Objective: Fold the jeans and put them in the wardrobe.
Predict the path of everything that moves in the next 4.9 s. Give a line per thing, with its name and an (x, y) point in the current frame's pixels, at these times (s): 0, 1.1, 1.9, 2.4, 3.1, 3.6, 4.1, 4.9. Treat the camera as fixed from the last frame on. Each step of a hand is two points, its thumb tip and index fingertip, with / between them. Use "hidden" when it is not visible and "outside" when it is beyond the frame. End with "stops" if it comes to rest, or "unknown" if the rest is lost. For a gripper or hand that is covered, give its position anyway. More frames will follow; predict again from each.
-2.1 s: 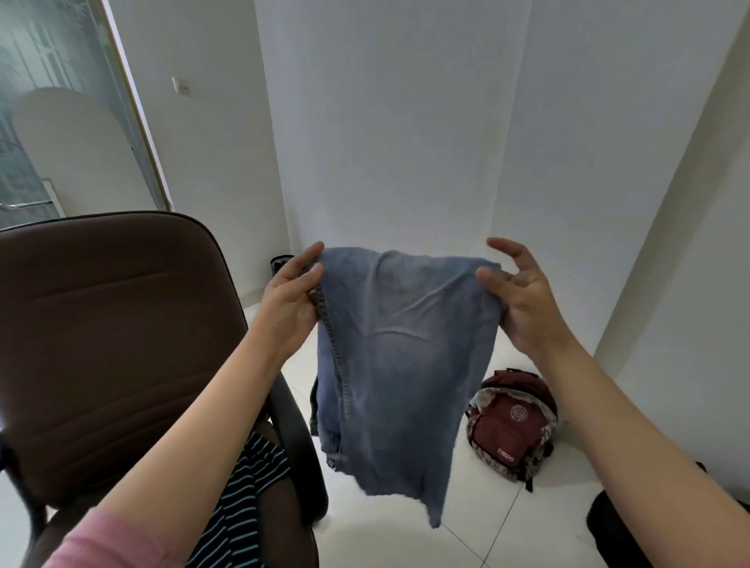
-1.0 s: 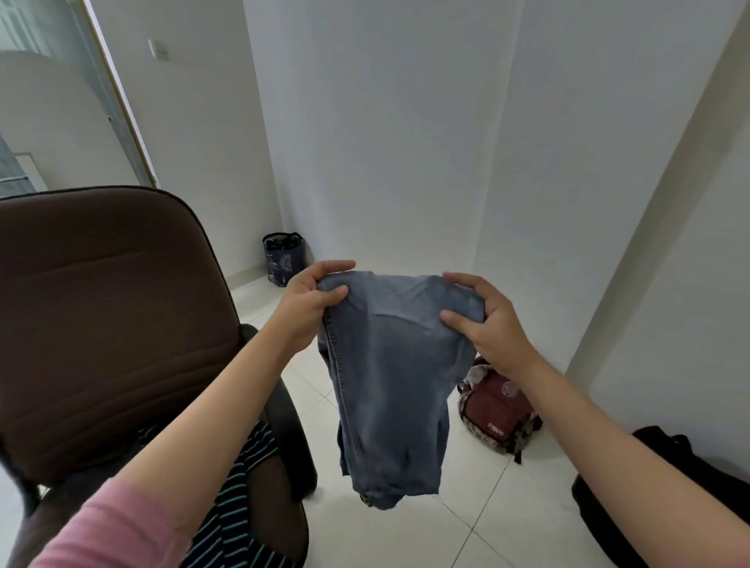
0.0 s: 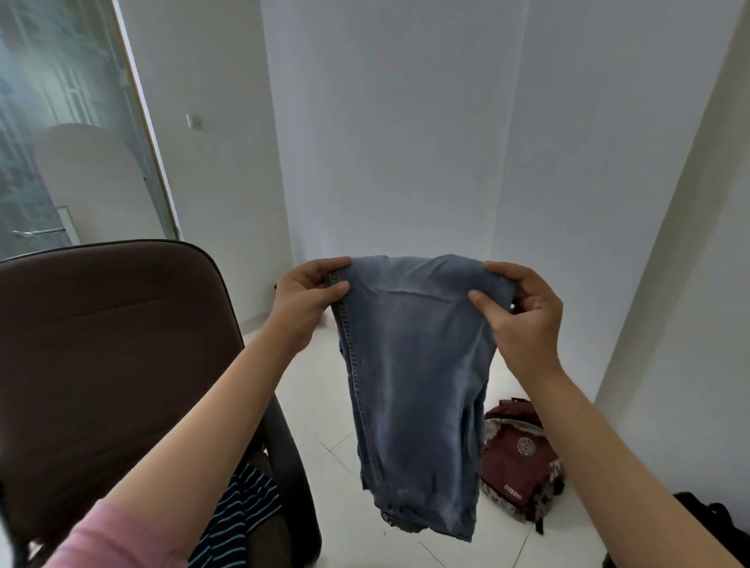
blue denim jeans: (420, 381) (466, 347) (458, 364) (414, 341) (387, 343) (399, 393) (435, 427) (440, 480)
left hand: (346, 291)/(349, 266) (337, 330)/(345, 288) (406, 328)/(403, 277) (397, 281)/(405, 227) (349, 259)/(356, 210) (347, 267)/(354, 226) (355, 325)/(345, 312) (377, 443)/(384, 414)
right hand: (470, 295)/(483, 272) (491, 182)/(507, 147) (546, 228)/(566, 190) (514, 248)/(586, 213) (426, 360)/(495, 316) (446, 365)/(444, 347) (449, 365)/(450, 316) (462, 399)/(468, 363)

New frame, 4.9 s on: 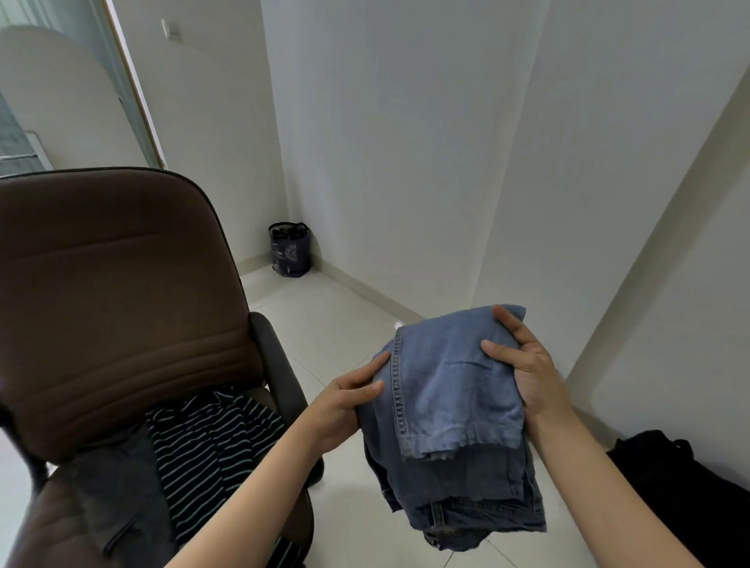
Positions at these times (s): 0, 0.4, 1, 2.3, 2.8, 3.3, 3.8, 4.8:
blue denim jeans: (451, 419) (443, 432) (435, 408) (456, 402) (440, 444) outside hidden hidden
left hand: (389, 384)/(396, 356) (398, 413)/(399, 358) (392, 353)/(391, 327) (414, 375)/(410, 327) (389, 363)/(401, 324) outside/(405, 507) unknown
right hand: (478, 343)/(486, 308) (470, 382)/(477, 329) (477, 362)/(488, 331) (503, 401)/(518, 365) (493, 406)/(520, 397) outside unknown

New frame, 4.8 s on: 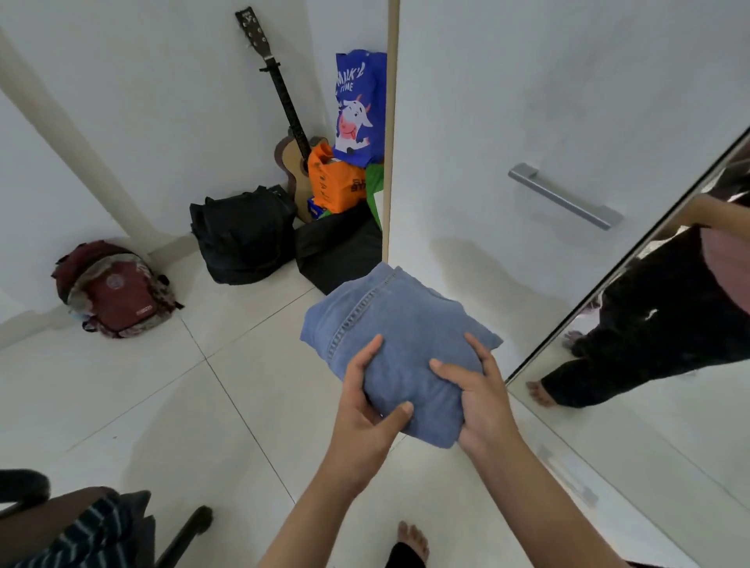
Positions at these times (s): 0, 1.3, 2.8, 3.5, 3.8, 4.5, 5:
blue denim jeans: (401, 348) outside hidden hidden hidden hidden hidden
left hand: (412, 404)/(386, 341) outside unknown
right hand: (426, 365)/(455, 332) outside unknown

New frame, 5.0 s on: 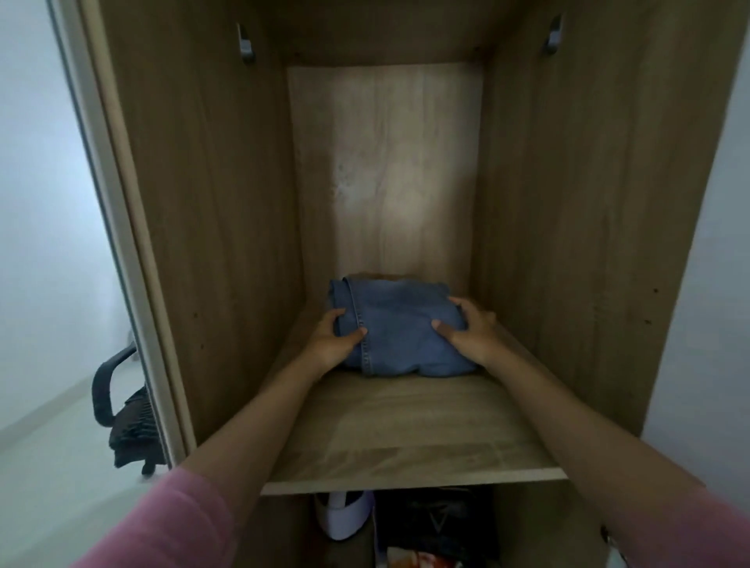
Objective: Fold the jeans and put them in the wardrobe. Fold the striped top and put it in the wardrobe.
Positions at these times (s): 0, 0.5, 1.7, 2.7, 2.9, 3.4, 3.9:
blue denim jeans: (398, 328) (395, 328) (394, 309) hidden hidden hidden hidden
left hand: (368, 326)/(347, 308) (382, 320)/(376, 306) (352, 345)/(347, 339) unknown
right hand: (434, 320)/(445, 297) (408, 313)/(416, 298) (391, 320)/(400, 331) unknown

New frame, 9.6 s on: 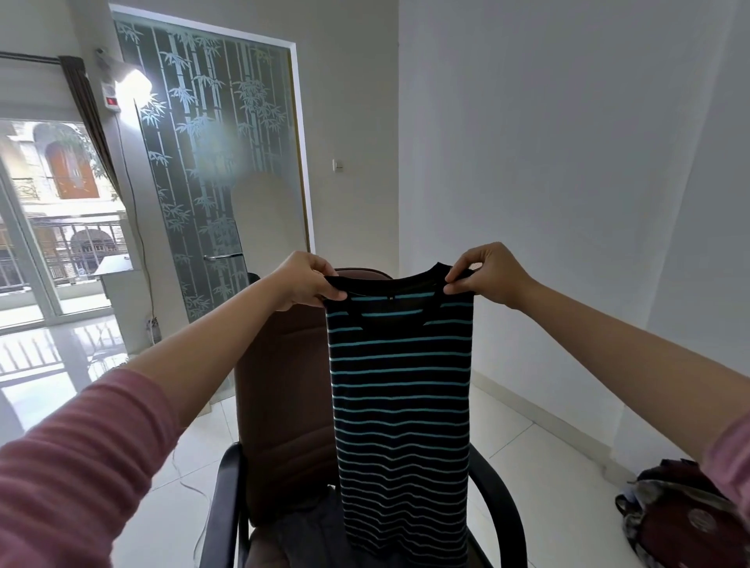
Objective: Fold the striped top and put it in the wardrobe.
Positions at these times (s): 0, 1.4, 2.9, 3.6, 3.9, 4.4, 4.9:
black and teal striped top: (401, 419) (405, 433) (362, 430) (329, 405) (322, 388) (315, 373) outside
left hand: (342, 300)/(336, 286) (346, 304)/(344, 295) (325, 314)/(323, 301) (308, 288)/(303, 292) (305, 280)/(301, 285) (294, 284)/(290, 290) (285, 492)/(275, 499)
right hand: (446, 294)/(450, 282) (456, 309)/(475, 293) (415, 309)/(408, 302) (380, 295)/(372, 289) (369, 289)/(362, 283) (362, 294)/(355, 286) (383, 497)/(372, 490)

